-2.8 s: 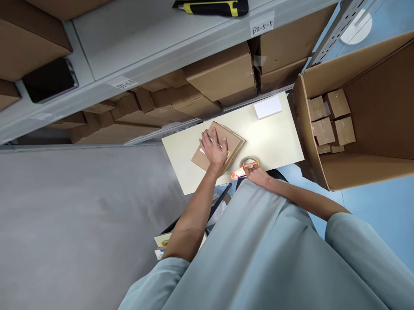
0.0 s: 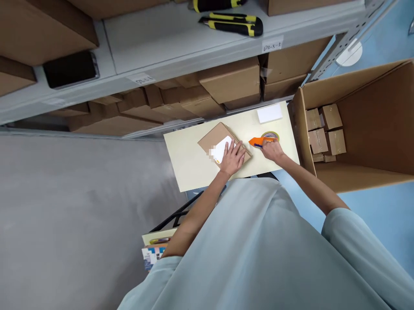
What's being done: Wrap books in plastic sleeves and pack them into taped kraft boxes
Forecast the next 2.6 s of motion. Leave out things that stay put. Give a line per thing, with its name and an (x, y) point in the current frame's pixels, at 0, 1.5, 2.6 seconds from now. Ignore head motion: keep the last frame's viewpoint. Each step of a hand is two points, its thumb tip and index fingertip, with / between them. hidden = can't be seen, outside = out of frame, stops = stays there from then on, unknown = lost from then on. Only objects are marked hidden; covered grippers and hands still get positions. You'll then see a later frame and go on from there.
small kraft box with white label: (224, 148) (189, 166) (223, 148)
orange and blue tape dispenser: (265, 140) (158, 34) (142, 32)
left hand: (243, 157)/(247, 150) (139, 79)/(120, 43) (219, 161)/(215, 160)
right hand: (262, 148)/(266, 142) (137, 42)/(142, 37) (255, 157)/(256, 154)

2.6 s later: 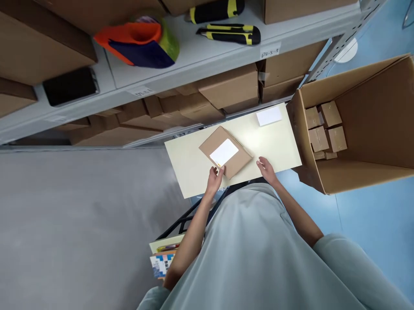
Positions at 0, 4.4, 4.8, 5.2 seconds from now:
small kraft box with white label: (226, 152) (213, 164) (211, 165) (210, 166)
right hand: (258, 160)/(258, 156) (231, 162)/(239, 160) (232, 164)/(235, 157) (232, 164)/(234, 158)

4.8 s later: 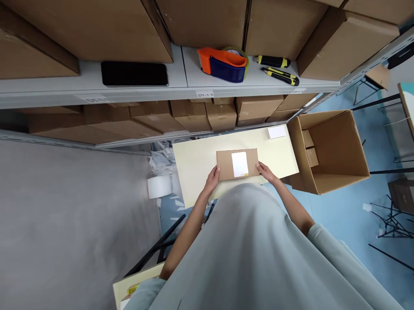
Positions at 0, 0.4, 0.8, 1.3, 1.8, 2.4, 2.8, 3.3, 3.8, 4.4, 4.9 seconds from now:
small kraft box with white label: (237, 164) (236, 165) (255, 155) (327, 145) (334, 159) (306, 170) (296, 173) (295, 171) (305, 173) (305, 173) hidden
left hand: (220, 167)/(222, 165) (219, 167)/(219, 164) (233, 154)/(234, 150) (321, 138)/(310, 133) (326, 154)/(320, 155) (302, 173)/(299, 173) (294, 173)/(292, 174) (294, 174)/(291, 175) (315, 166)/(314, 165) (296, 193)/(293, 189) outside
right hand: (255, 164)/(252, 161) (256, 164)/(252, 161) (276, 160)/(269, 156) (339, 160)/(327, 155) (345, 162)/(341, 161) (311, 166)/(310, 167) (301, 170)/(300, 171) (298, 172)/(299, 173) (309, 168)/(307, 169) (308, 184)/(300, 174) (215, 309)/(206, 280)

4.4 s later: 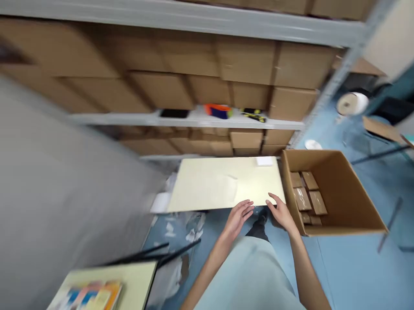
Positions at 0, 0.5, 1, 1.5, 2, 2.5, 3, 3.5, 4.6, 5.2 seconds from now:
small yellow and green children's book: hidden outside outside outside outside outside outside outside (200, 193) (206, 179)
left hand: (248, 204)/(250, 202) outside outside outside outside unknown
right hand: (267, 201)/(266, 194) (111, 295)/(127, 269) outside outside outside outside outside outside (194, 201)/(198, 194) (200, 175)/(202, 177)

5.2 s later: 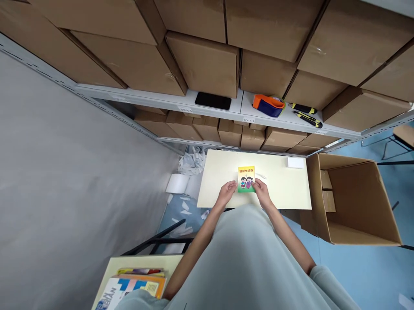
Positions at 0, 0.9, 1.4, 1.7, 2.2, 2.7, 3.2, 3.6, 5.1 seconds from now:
small yellow and green children's book: (246, 179) (239, 183) (238, 176) (238, 174) (237, 184) (235, 186) (232, 188) (237, 185) (239, 184)
left hand: (239, 184)/(236, 183) (229, 190)/(229, 187) (227, 183)/(227, 182) (228, 182)/(227, 180) (228, 188)/(229, 186) (225, 192)/(225, 190) (229, 195)/(228, 193) (223, 190)/(224, 184) (237, 197)/(239, 193)
right hand: (251, 182)/(248, 181) (245, 193)/(246, 184) (246, 184)/(245, 177) (246, 184)/(246, 177) (246, 189)/(247, 184) (243, 192)/(244, 187) (228, 201)/(233, 189) (239, 193)/(241, 188) (236, 194)/(238, 189)

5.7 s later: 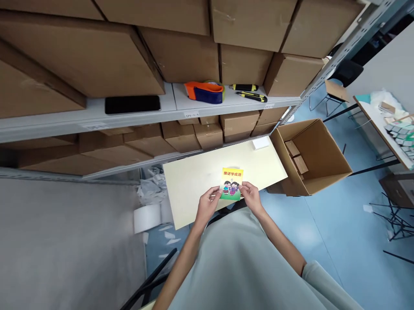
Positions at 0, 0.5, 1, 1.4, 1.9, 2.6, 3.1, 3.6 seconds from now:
small yellow and green children's book: (232, 184) (271, 165) (302, 161) (295, 162) (282, 161) (229, 164) (222, 165) (223, 162)
left hand: (223, 188)/(222, 188) (266, 167)/(261, 170) (300, 161)/(293, 165) (296, 160)/(287, 164) (283, 161)/(276, 167) (225, 169)/(229, 172) (215, 169)/(214, 172) (226, 167)/(226, 165)
right hand: (239, 185)/(237, 186) (280, 167)/(274, 169) (309, 161)/(302, 165) (303, 162)/(297, 167) (288, 159)/(283, 164) (229, 172)/(229, 168) (226, 167)/(227, 165) (227, 164)/(225, 162)

